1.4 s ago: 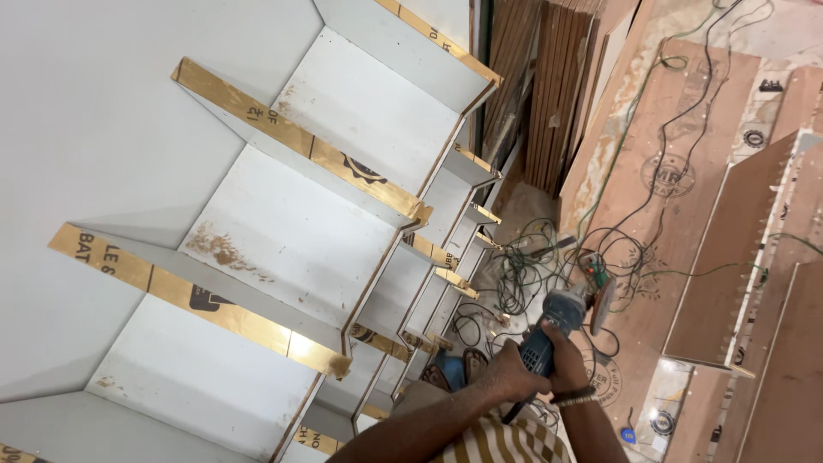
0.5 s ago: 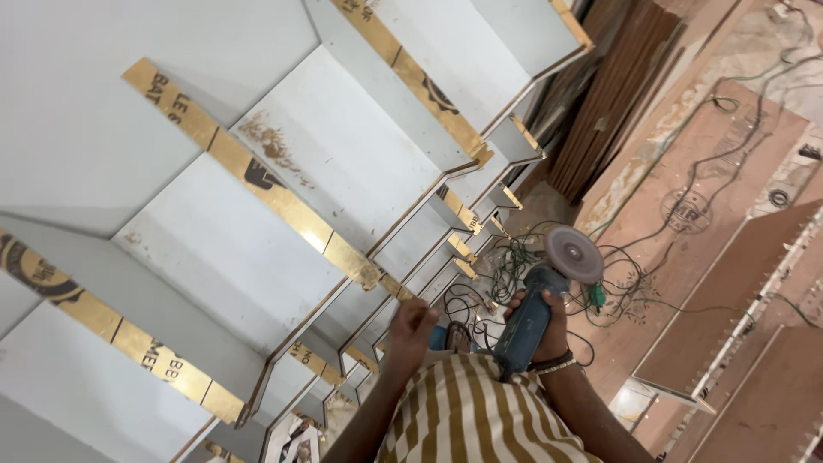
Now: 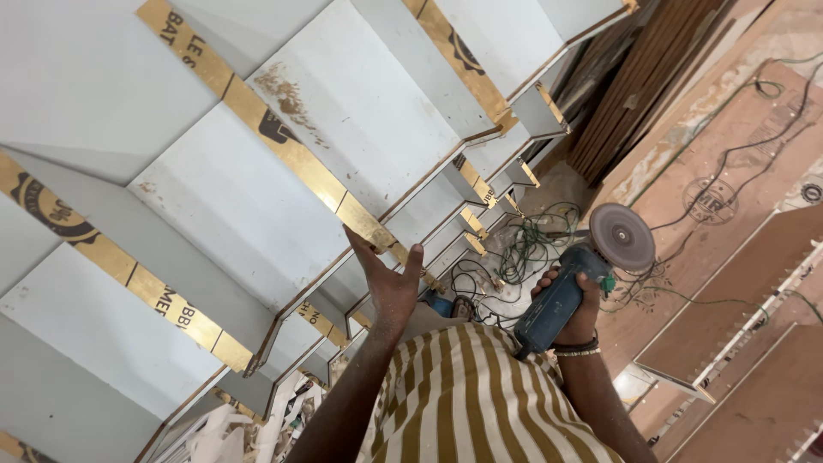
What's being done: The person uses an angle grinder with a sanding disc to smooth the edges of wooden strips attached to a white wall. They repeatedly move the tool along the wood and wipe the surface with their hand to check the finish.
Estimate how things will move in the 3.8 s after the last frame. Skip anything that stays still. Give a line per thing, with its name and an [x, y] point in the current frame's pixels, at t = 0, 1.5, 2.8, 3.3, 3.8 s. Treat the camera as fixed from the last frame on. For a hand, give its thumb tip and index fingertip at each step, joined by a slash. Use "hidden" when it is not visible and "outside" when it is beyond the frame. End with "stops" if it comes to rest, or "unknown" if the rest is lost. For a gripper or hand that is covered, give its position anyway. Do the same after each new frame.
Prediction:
blue angle grinder with red sanding disc: [574, 279] [584, 283] [585, 281] [576, 268] [522, 224]
left hand: [420, 246]/[347, 227] [421, 250]/[411, 253] [430, 150]/[343, 145] [416, 138]/[327, 125] [510, 321]/[519, 286]
right hand: [582, 275]/[559, 267] [593, 284]/[566, 275] [590, 285]/[564, 271] [581, 271]/[560, 255] [511, 229]/[506, 231]

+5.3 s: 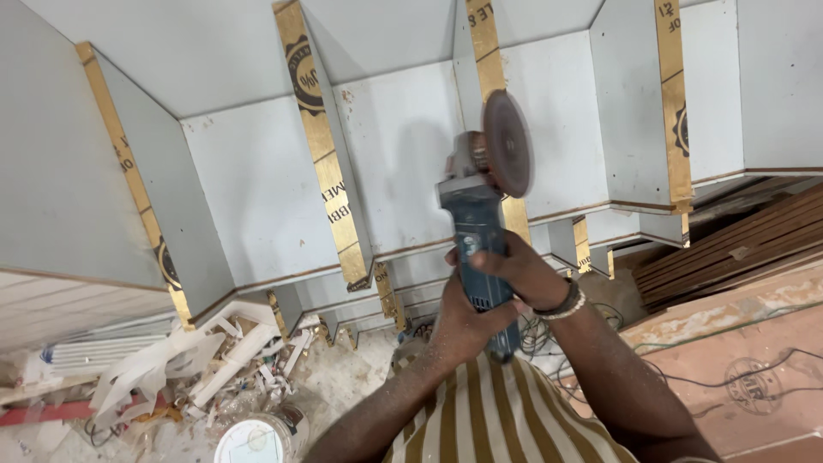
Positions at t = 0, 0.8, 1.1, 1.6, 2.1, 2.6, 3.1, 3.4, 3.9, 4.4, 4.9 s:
blue angle grinder with red sanding disc: [478, 219] [436, 209] [427, 229] [436, 211] [423, 102] [445, 77] [447, 84] [449, 89] [465, 134] [463, 117] [457, 100]
left hand: [517, 304]/[500, 272] [420, 238]/[401, 245] [426, 221]/[431, 228] [435, 198]/[440, 199] [430, 82]/[431, 102] [450, 54]/[452, 81] [448, 58]/[452, 83] [450, 62]/[456, 89] [472, 113]/[476, 132] [469, 93]/[474, 119] [462, 77]/[468, 104]
right hand: [473, 260]/[458, 248] [434, 244]/[416, 224] [429, 274]/[421, 261] [440, 255]/[433, 256] [524, 185]/[530, 171] [529, 188]/[523, 180] [528, 192]/[523, 181] [525, 191]/[522, 181] [519, 218]/[537, 188] [456, 188]/[460, 174] [449, 167]/[456, 159]

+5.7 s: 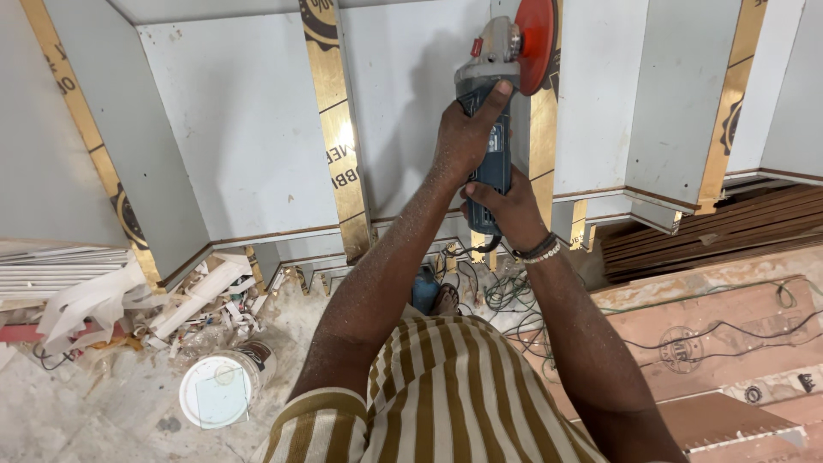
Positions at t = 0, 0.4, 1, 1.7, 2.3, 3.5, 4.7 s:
blue angle grinder with red sanding disc: [489, 113] [490, 156] [491, 210] [489, 243] [489, 63] [490, 107] [492, 231]
left hand: [508, 88]/[497, 119] [508, 134]/[495, 159] [509, 202]/[492, 219] [504, 238]/[491, 236] [509, 42]/[500, 74] [509, 88]/[496, 118] [508, 221]/[489, 231]
right hand: [471, 186]/[476, 175] [473, 225]/[477, 211] [476, 282]/[478, 271] [475, 317]/[480, 296] [472, 147]/[475, 138] [476, 181]/[480, 172] [482, 299]/[482, 290]

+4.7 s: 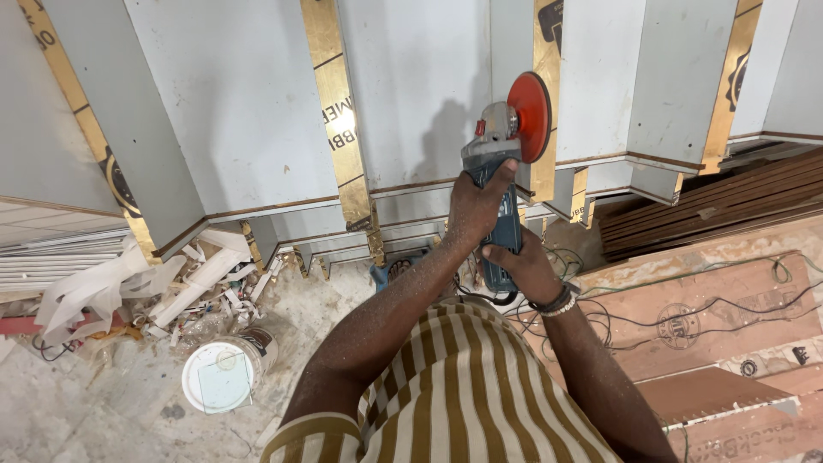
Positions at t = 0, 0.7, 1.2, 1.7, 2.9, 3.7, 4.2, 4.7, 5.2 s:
blue angle grinder with red sanding disc: [496, 180] [496, 220] [512, 153] [508, 151] [490, 244] [504, 257] [500, 272] [500, 264] [520, 266]
left hand: [513, 167]/[492, 183] [511, 215]/[501, 217] [530, 141]/[512, 155] [526, 138]/[504, 159] [501, 236]/[493, 239] [521, 248]/[509, 258] [519, 262]/[508, 263] [517, 255]/[507, 252] [540, 258]/[520, 255]
right hand: [486, 250]/[486, 243] [492, 296]/[492, 276] [500, 233]/[500, 220] [497, 230]/[498, 215] [485, 320]/[487, 298] [500, 333]/[500, 307] [505, 351]/[504, 320] [508, 339]/[504, 309] [520, 337]/[516, 313]

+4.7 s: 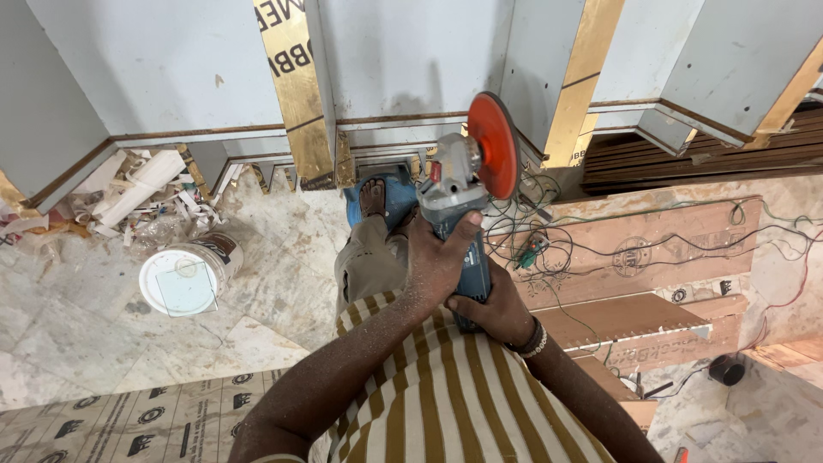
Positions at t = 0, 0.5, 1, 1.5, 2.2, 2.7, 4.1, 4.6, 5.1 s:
blue angle grinder with red sanding disc: [459, 219] [483, 220] [448, 220] [457, 215] [483, 199] [473, 217] outside outside outside
left hand: [478, 218]/[469, 206] [506, 220]/[486, 208] [467, 219]/[455, 210] [476, 218]/[465, 201] [508, 202]/[485, 190] [496, 217]/[481, 211] outside outside outside
right hand: [453, 303]/[457, 264] [467, 298]/[471, 266] [446, 298]/[450, 262] [450, 292]/[454, 255] [459, 286]/[468, 255] [456, 299]/[461, 270] outside outside outside

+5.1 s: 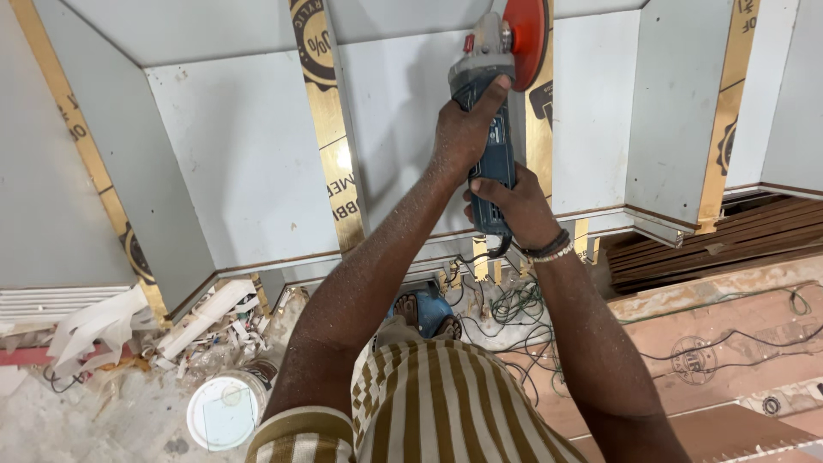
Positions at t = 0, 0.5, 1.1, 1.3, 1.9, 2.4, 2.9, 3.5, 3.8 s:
blue angle grinder with red sanding disc: [486, 103] [480, 181] [480, 257] [465, 291] [424, 310] [428, 298] [429, 289] [434, 282] [440, 283]
left hand: [505, 84]/[494, 114] [498, 165]/[487, 188] [494, 245]/[486, 259] [476, 283]/[477, 290] [431, 305]/[435, 295] [435, 295]/[440, 286] [436, 285]/[441, 275] [442, 278]/[442, 264] [449, 276]/[452, 270]
right hand: [476, 183]/[479, 175] [472, 256]/[475, 242] [469, 327]/[471, 317] [487, 375]/[479, 359] [516, 187]/[542, 154] [535, 114]/[553, 89] [538, 33]/[552, 24] outside [522, 314]/[516, 321]

